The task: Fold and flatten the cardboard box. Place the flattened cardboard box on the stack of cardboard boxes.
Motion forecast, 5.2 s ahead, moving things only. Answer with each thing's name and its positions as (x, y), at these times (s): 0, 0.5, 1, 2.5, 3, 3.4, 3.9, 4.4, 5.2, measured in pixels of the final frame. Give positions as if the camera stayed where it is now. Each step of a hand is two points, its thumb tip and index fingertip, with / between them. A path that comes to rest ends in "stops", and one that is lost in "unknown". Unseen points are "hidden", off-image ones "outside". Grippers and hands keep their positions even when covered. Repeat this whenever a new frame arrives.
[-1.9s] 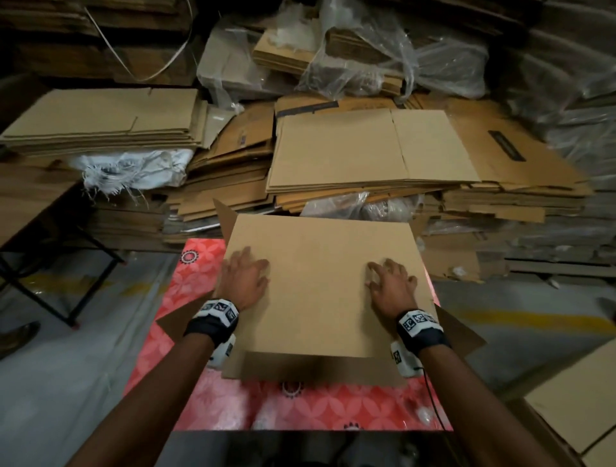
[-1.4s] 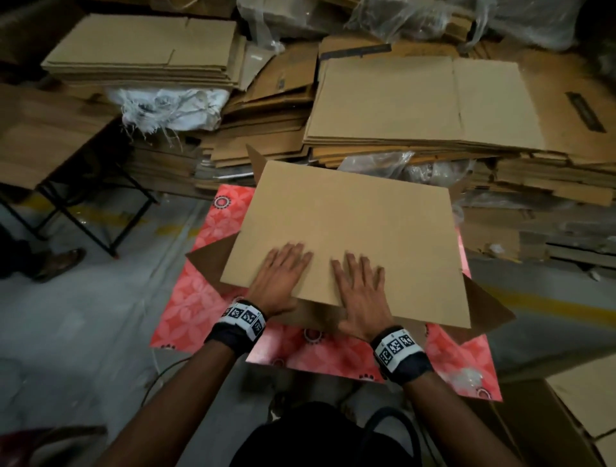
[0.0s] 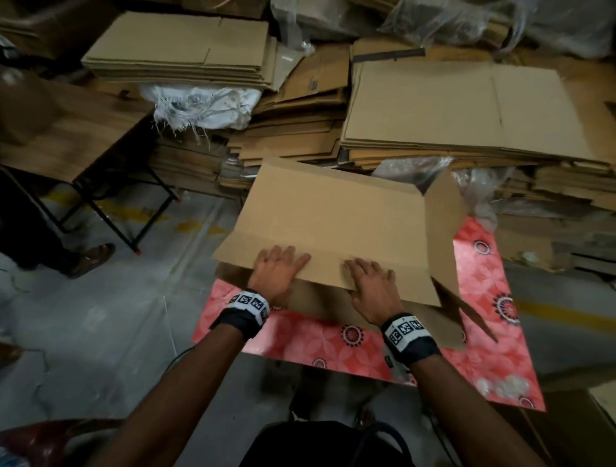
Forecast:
wide brown cardboard box: (346, 231) (347, 268) (340, 260) (498, 205) (578, 151) (590, 78) (544, 1) outside (478, 75)
left hand: (290, 285)/(303, 262) (297, 317)/(303, 302) (322, 334)/(322, 308) (366, 189)/(382, 152) (466, 95)/(483, 69) (489, 17)/outside outside outside (408, 108)/(418, 100)
right hand: (352, 294)/(348, 262) (351, 328)/(354, 310) (368, 354)/(363, 325) (540, 167)/(533, 156) outside outside outside outside (507, 116)/(492, 107)

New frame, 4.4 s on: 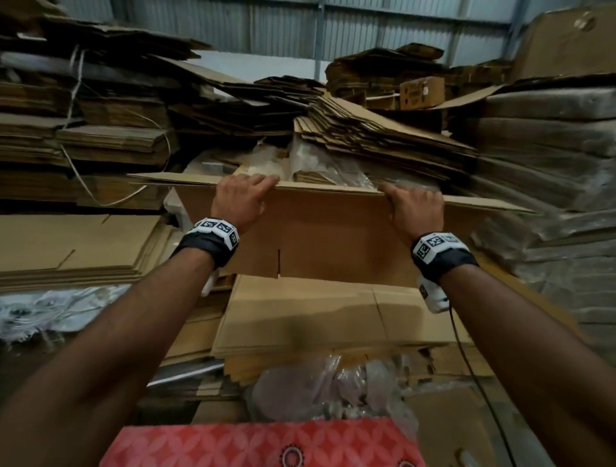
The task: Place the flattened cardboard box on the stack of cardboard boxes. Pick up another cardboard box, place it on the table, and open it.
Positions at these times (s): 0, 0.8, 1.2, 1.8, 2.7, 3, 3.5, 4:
wide brown cardboard box: (329, 229) (334, 281) (335, 284) (336, 290) (336, 312) stops
left hand: (256, 201)/(273, 180) (278, 311)/(289, 300) (283, 335)/(286, 321) (284, 352)/(286, 326) (294, 409)/(295, 393) outside outside unknown
right hand: (393, 201)/(384, 186) (377, 311)/(362, 301) (370, 335)/(362, 314) (379, 343)/(368, 319) (379, 409)/(369, 387) outside outside unknown

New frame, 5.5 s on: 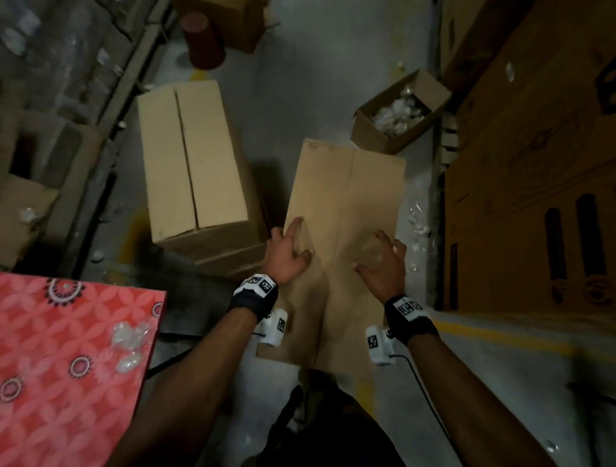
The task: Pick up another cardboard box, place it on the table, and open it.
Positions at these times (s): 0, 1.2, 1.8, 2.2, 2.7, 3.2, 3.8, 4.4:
long brown cardboard box: (335, 252) outside outside outside outside outside outside outside
left hand: (314, 252)/(300, 218) outside outside outside outside outside outside outside
right hand: (353, 267)/(375, 233) outside outside outside outside outside outside outside

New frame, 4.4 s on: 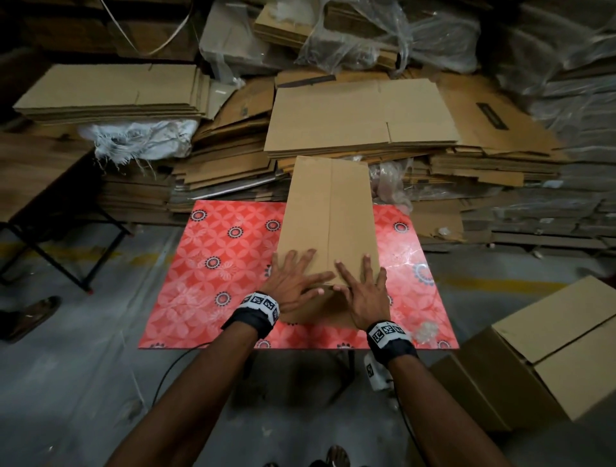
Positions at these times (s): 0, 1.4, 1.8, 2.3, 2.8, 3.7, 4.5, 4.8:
long brown cardboard box: (329, 229) (310, 235) (306, 237) (318, 242) (311, 233) (295, 220) (292, 216) (293, 215)
left hand: (323, 289)/(332, 270) (274, 279)/(265, 259) (281, 283)/(275, 274) (278, 275)/(270, 264) (324, 297)/(320, 286) (270, 281)/(268, 264) (221, 268)/(237, 242) (236, 265)/(238, 240)
right hand: (342, 282)/(341, 260) (328, 286)/(328, 265) (297, 277)/(299, 275) (401, 295)/(393, 283) (348, 334)/(342, 305) (314, 276)/(306, 261) (326, 263)/(323, 233) (316, 264)/(318, 234)

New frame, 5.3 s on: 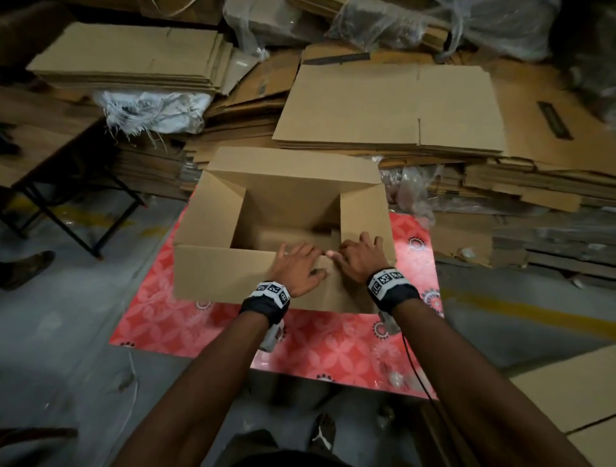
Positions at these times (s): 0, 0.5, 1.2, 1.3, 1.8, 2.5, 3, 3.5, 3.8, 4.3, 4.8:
long brown cardboard box: (287, 229) (287, 226) (284, 227) (286, 228) (299, 235) (298, 225) (290, 231) (290, 233) (286, 228) (290, 227) (280, 226)
left hand: (327, 270)/(322, 254) (329, 267)/(322, 252) (328, 270)/(320, 255) (328, 271)/(324, 254) (234, 232)/(235, 226) (234, 232)/(228, 222) (177, 234)/(161, 235) (237, 255)/(233, 232) (280, 277)/(274, 246) (266, 262)/(272, 240) (264, 306)/(275, 242)
right hand: (329, 252)/(340, 258) (363, 231)/(370, 220) (385, 260)/(395, 267) (384, 262)/(402, 264) (252, 259)/(257, 249) (250, 259)/(253, 248) (249, 259)/(251, 251) (256, 266)/(250, 249) (323, 262)/(341, 263) (308, 282)/(305, 269) (298, 326)/(309, 258)

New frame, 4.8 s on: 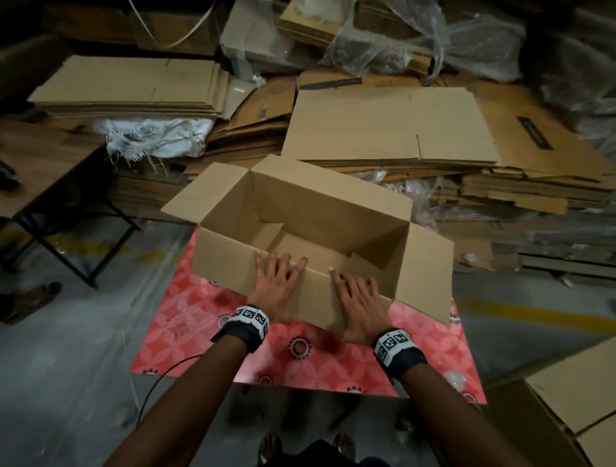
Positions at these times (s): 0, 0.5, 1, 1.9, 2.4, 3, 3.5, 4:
long brown cardboard box: (306, 241) (310, 240) (313, 237) (322, 227) (320, 228) (322, 220) (324, 223) (324, 228)
left hand: (295, 320)/(303, 257) (335, 312)/(337, 262) (322, 297)/(340, 263) (270, 275)/(252, 262) (259, 252)/(232, 262) (246, 230)/(222, 241) (270, 276)/(256, 268) (244, 247)/(217, 233)
right hand: (331, 337)/(337, 269) (378, 316)/(375, 267) (370, 312)/(394, 263) (382, 271)/(410, 266) (391, 249)/(410, 259) (394, 233)/(415, 248) (380, 274)/(408, 264) (395, 249)/(424, 231)

